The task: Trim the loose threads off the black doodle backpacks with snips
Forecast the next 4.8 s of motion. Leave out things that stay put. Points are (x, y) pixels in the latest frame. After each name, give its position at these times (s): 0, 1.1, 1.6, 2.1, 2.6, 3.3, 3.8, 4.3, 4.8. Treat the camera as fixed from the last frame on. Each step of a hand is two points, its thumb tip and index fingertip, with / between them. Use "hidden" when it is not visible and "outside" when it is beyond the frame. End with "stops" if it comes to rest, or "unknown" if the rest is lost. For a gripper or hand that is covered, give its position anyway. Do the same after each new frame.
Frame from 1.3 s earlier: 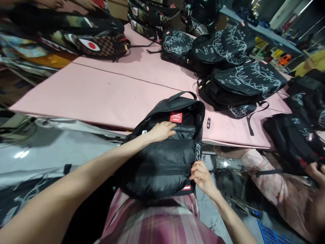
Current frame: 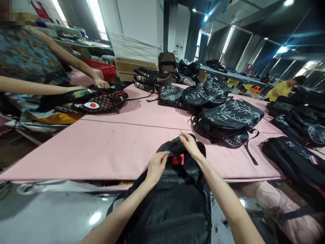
black doodle backpack: (168, 193) (169, 187) (166, 186) (168, 194) (171, 197) (172, 198) (169, 198) (172, 196) (171, 195)
small black thread snips: hidden hidden hidden (204, 153) (201, 165) (195, 171) (193, 160) (188, 163) (191, 160)
left hand: (167, 153)/(170, 151) (167, 141)/(167, 144) (155, 138)/(154, 133) (180, 192)/(185, 185) (175, 152)/(176, 150) (178, 160)/(180, 157) (178, 166)/(176, 161) (179, 167)/(176, 160) (180, 164)/(179, 159)

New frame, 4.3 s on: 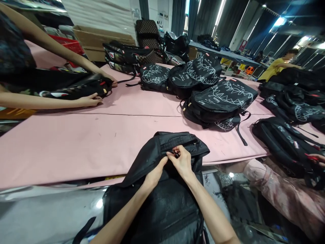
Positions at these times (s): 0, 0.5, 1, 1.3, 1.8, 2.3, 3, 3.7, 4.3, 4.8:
black doodle backpack: (160, 190) (157, 190) (156, 188) (157, 189) (157, 188) (156, 186) (156, 188) (155, 200) (156, 201) (158, 201)
small black thread snips: (176, 153) (180, 150) (181, 155) (167, 160) (184, 154) (183, 155) (179, 163) (195, 168) (212, 173) (177, 162)
left hand: (166, 158)/(164, 151) (166, 156)/(166, 151) (160, 154)/(162, 149) (160, 156)/(161, 154) (162, 156)/(163, 150) (161, 157)/(163, 150) (160, 159)/(161, 151) (161, 159)/(160, 158) (145, 215)/(152, 197) (148, 222)/(157, 207)
right hand: (170, 152)/(172, 151) (173, 148)/(171, 151) (180, 151)/(177, 145) (170, 159)/(165, 149) (182, 153)/(187, 144) (182, 155)/(185, 144) (176, 162)/(174, 150) (161, 171)/(155, 159) (206, 172)/(201, 172) (177, 165)/(177, 164)

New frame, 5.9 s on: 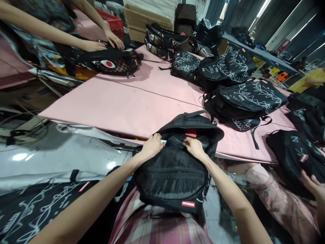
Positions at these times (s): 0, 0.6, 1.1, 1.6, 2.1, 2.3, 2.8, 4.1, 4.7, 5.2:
black doodle backpack: (175, 163) (179, 165) (177, 160) (181, 163) (177, 163) (178, 163) (182, 165) (181, 157) (188, 163) (189, 162)
small black thread snips: (187, 143) (196, 148) (239, 165) (228, 177) (218, 185) (223, 182) (221, 161) (222, 155) (181, 191) (179, 191)
left hand: (163, 144)/(162, 140) (167, 152)/(172, 148) unknown
right hand: (184, 144)/(183, 142) (193, 147)/(191, 148) (236, 159)/(230, 156) (221, 172)/(216, 168) (210, 185)/(209, 186) (216, 176)/(213, 177) (214, 159)/(213, 161) (217, 154)/(217, 153) (172, 190)/(166, 189) (174, 191)/(167, 189)

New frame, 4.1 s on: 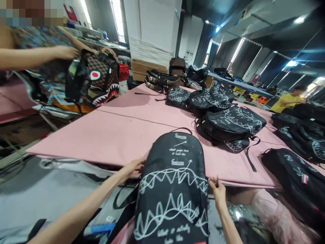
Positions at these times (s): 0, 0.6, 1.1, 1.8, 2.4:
black doodle backpack: (174, 190) (181, 196) (181, 196) (182, 188) (180, 187)
small black thread snips: (217, 183) (171, 239) (169, 239) (218, 241) (212, 232)
right hand: (211, 182)/(212, 181) (161, 238)/(153, 238) (163, 240)/(154, 237) (211, 234)/(202, 227) (210, 230)/(207, 221)

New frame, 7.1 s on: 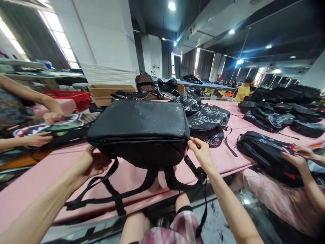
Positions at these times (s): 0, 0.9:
black doodle backpack: (142, 136) (144, 126)
left hand: (98, 146)/(106, 154) (157, 117)/(157, 123)
right hand: (188, 142)/(186, 141) (186, 124)/(187, 118)

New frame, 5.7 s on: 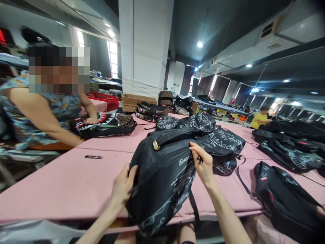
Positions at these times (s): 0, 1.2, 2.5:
black doodle backpack: (162, 178) (166, 191) (167, 216)
small black thread snips: (200, 160) (192, 178) (191, 171)
left hand: (140, 166)/(138, 171) (172, 157)/(167, 138) (178, 176)/(172, 155)
right hand: (194, 151)/(189, 147) (190, 166)/(179, 164) (189, 175)/(184, 172)

